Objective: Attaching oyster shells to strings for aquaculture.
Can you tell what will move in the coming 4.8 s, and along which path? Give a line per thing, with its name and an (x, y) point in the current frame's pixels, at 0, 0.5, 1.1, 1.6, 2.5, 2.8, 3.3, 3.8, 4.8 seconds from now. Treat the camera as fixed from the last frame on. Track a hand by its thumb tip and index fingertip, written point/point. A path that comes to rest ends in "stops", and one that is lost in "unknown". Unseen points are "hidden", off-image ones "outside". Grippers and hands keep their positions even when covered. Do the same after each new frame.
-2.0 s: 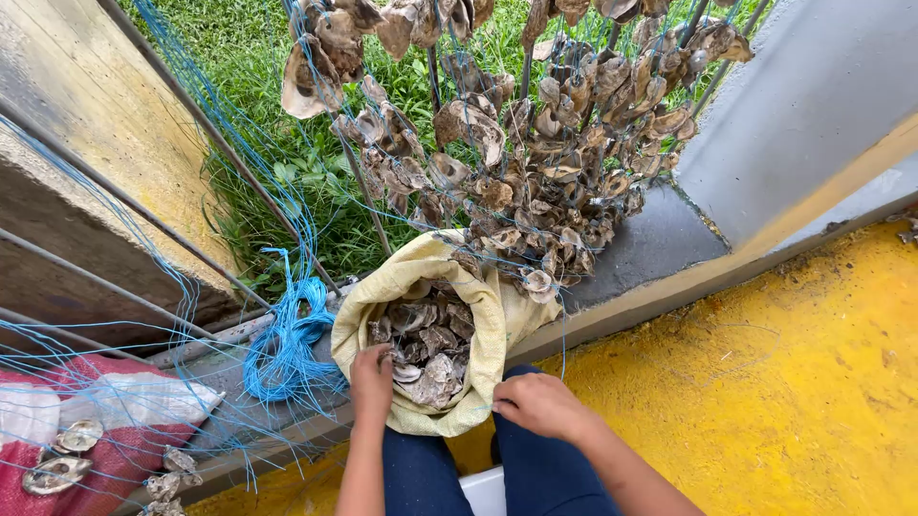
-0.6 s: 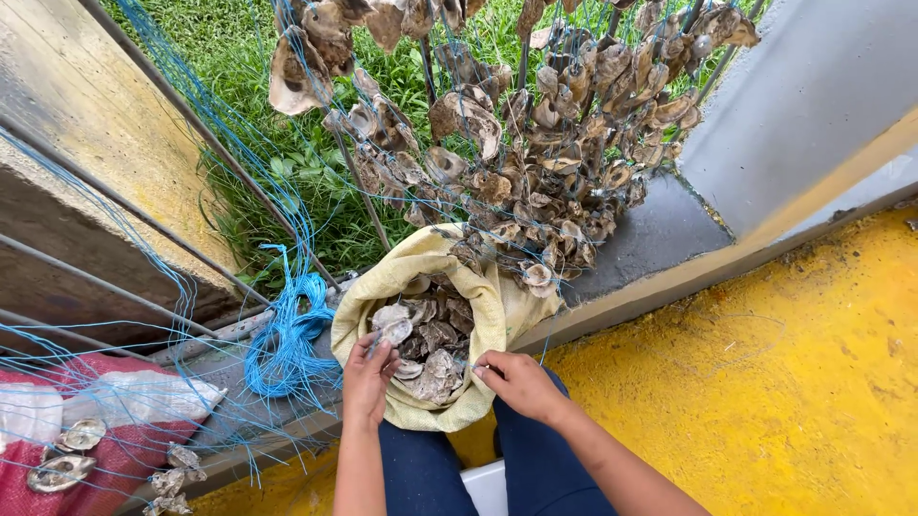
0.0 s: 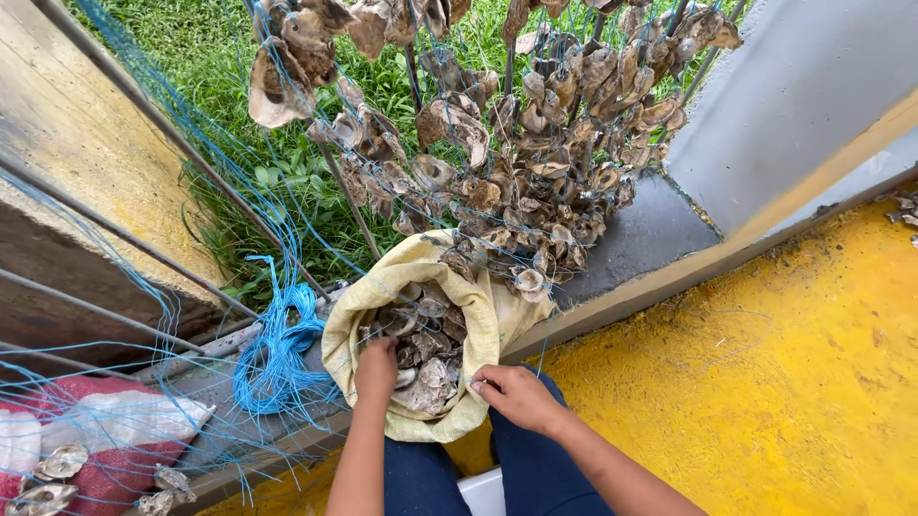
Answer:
small gray-brown oyster shell: hidden hidden hidden (424, 340) (448, 348) (444, 347) (450, 355) (459, 353) (472, 315)
blue nylon string: (473, 261) (472, 257) (471, 257) (473, 260) (486, 269) (487, 272) (487, 271) (490, 270) (479, 305)
left hand: (391, 344)/(394, 342) (414, 359)/(399, 350) (420, 369)/(404, 341) (422, 339)/(413, 326) (427, 350)/(441, 341) (426, 350)/(432, 345) (440, 356)/(440, 352) (447, 359)/(448, 350) (476, 390)/(484, 405)
right hand: (475, 385)/(478, 384) (471, 388)/(473, 387) (472, 393)/(475, 392) (473, 391)/(475, 389) (464, 360)/(458, 342) (469, 361)/(468, 352) (468, 361)/(469, 354) (456, 365)/(466, 349) (491, 314)/(488, 301)

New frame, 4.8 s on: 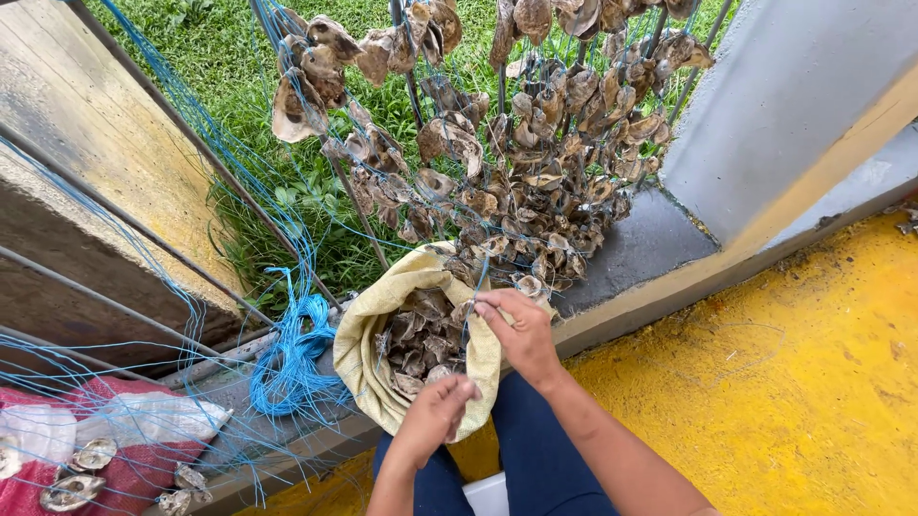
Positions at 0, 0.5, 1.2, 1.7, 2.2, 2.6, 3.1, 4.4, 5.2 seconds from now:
small gray-brown oyster shell: (462, 311) (415, 255) (307, 91) (296, 77) (302, 87) (310, 83) hidden (295, 61) (293, 54)
blue nylon string: (470, 304) (436, 291) (387, 250) (324, 159) (236, 147) (158, 37) (268, 27) (339, 241) outside
left hand: (470, 384)/(477, 400) (480, 449)/(481, 469) (477, 462)/(470, 479) (444, 250)/(440, 232) (275, 78)/(273, 65) (259, 43)/(269, 51) outside outside/(285, 6) (266, 8)/(261, 1)
right hand: (480, 309)/(477, 298) (433, 249)/(428, 236) (316, 74)/(313, 73) (294, 54)/(292, 45) (292, 55)/(293, 44) (294, 30)/(295, 25) (279, 35)/(298, 34) (288, 8)/outside outside

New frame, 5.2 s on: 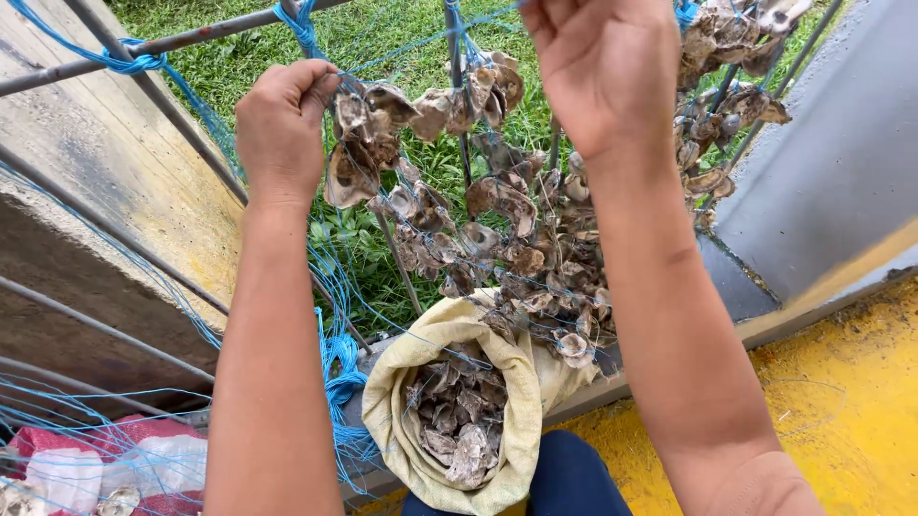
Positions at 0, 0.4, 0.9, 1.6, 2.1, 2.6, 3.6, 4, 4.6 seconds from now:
small gray-brown oyster shell: (351, 112) (344, 117) (354, 115) (358, 122) (363, 131) (367, 134) (374, 141) stops
blue nylon string: (430, 40) (500, 124) (482, 219) (477, 254) (471, 261) (458, 267) (458, 287) (461, 296) (462, 288)
left hand: (332, 76)/(328, 68) (329, 82)/(328, 75) (339, 97)/(346, 83) (346, 118)/(336, 113) (351, 127)/(346, 119) (355, 127)/(352, 123) (394, 369)/(409, 363) (474, 481)/(480, 468) (483, 511)/(495, 494)
right hand: outside (808, 80)/(781, 107) (678, 276)/(658, 289) (611, 325)/(597, 334) (599, 339)/(584, 348) (540, 387)/(535, 385) (511, 459)/(506, 451) (528, 502)/(531, 498) (532, 487)/(535, 483)

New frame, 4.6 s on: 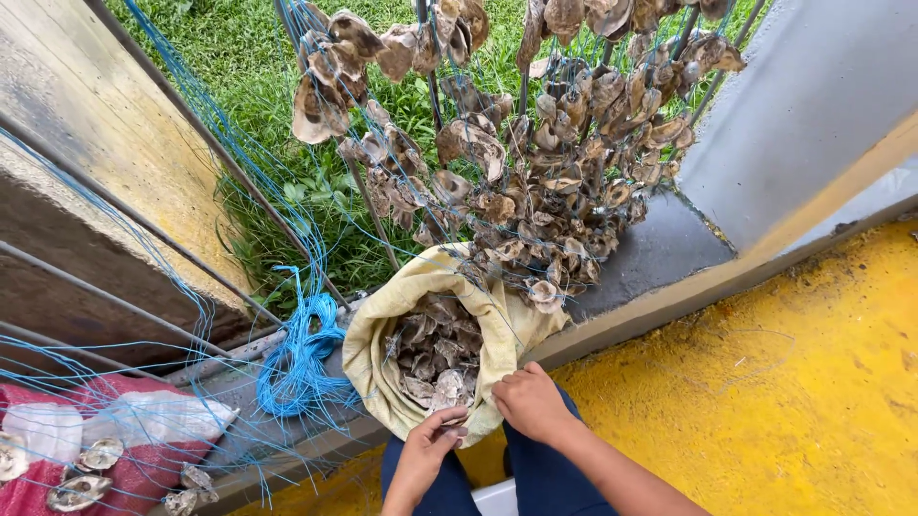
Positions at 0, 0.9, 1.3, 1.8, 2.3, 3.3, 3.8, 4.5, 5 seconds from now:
white cupped oyster shell: hidden hidden hidden hidden hidden (418, 348) (434, 348) stops
blue nylon string: (430, 222) (427, 221) (427, 225) (425, 227) (430, 234) (428, 230) (456, 223) stops
left hand: (454, 426)/(465, 413) (405, 367)/(412, 361) (407, 362)/(408, 355) (423, 360)/(415, 358) (435, 362)/(420, 354) (431, 342)/(425, 352) (407, 337)/(442, 338) (414, 335)/(437, 343) (415, 336)/(432, 347)
right hand: (498, 401)/(501, 398) (483, 399)/(478, 390) (491, 405)/(490, 402) (491, 405)/(492, 402) (495, 410)/(494, 405) (496, 400)/(491, 390) (476, 355)/(477, 348) stops

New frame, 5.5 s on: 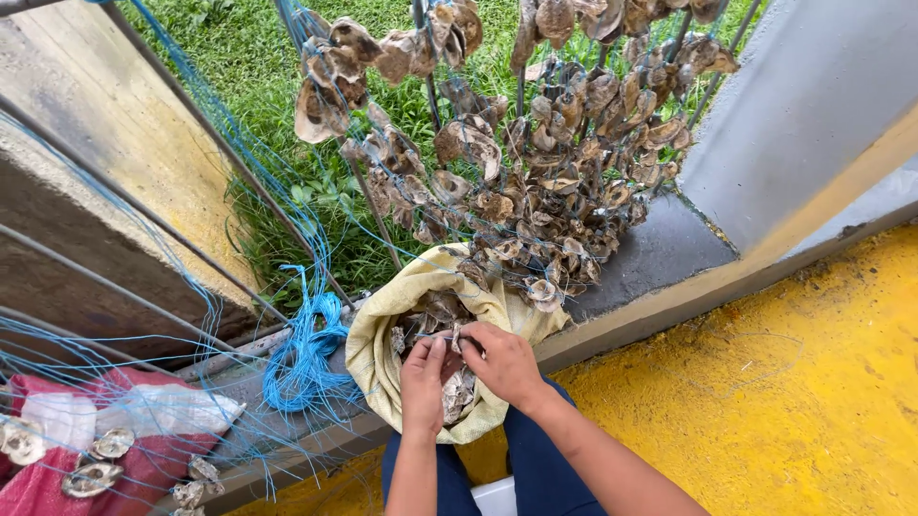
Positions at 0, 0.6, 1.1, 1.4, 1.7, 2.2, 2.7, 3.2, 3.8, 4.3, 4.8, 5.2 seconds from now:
white cupped oyster shell: (449, 340) (459, 319) (465, 264) (420, 205) (382, 184) (381, 181) (385, 197) (382, 196) (377, 195) (375, 163) stops
blue nylon string: (456, 226) (449, 247) (452, 249) (428, 233) (410, 236) (400, 237) (393, 260) (374, 187) (363, 185) (365, 142) (376, 130) (374, 135)
left hand: (440, 341)/(450, 337) (401, 348)/(406, 340) (475, 412)/(483, 422) (477, 432)/(479, 439) (473, 437)/(476, 443) (457, 367)/(470, 364) (393, 240)/(382, 220) (380, 216)/(384, 210) (355, 192)/(363, 187) (363, 147)/(363, 138) (369, 151)/(368, 147) (369, 151)/(367, 152)
right hand: (464, 345)/(462, 335) (466, 325)/(469, 317) (470, 257)/(471, 246) (425, 203)/(423, 193) (387, 182)/(387, 169) (384, 176)/(387, 172) (379, 186)/(384, 183) (379, 182)/(380, 173) (376, 181)/(375, 167) (372, 174)/(378, 163) (383, 152)/(391, 145) (384, 151)/(385, 140)

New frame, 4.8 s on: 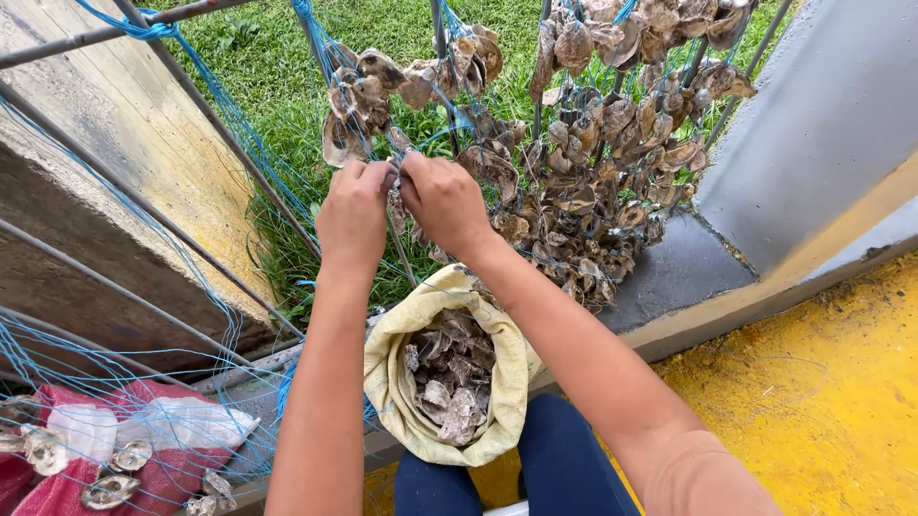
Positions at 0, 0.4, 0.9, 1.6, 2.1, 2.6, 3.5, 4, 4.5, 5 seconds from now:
white cupped oyster shell: (394, 191) (395, 191) (392, 200) (395, 201) (408, 211) (414, 206) (403, 221) (415, 228) stops
blue nylon string: (397, 161) (395, 165) (382, 169) (485, 198) (493, 257) (492, 275) (462, 290) (459, 296) stops
left hand: (390, 181)/(389, 176) (390, 180)/(388, 180) (391, 173)/(393, 170) (387, 185)/(388, 174) (398, 194)/(403, 180) (404, 194)/(409, 180) (393, 221)/(389, 207) (402, 225)/(398, 210) (403, 228)/(401, 210) (401, 284)/(408, 276)
right hand: (403, 181)/(411, 174) (404, 181)/(406, 171) (399, 186)/(388, 169) (674, 188)/(658, 186) (625, 274)/(611, 278) (598, 311)/(585, 316) (535, 364)/(523, 363) (500, 375)/(493, 372) (500, 376)/(493, 373) (493, 378)/(488, 373)

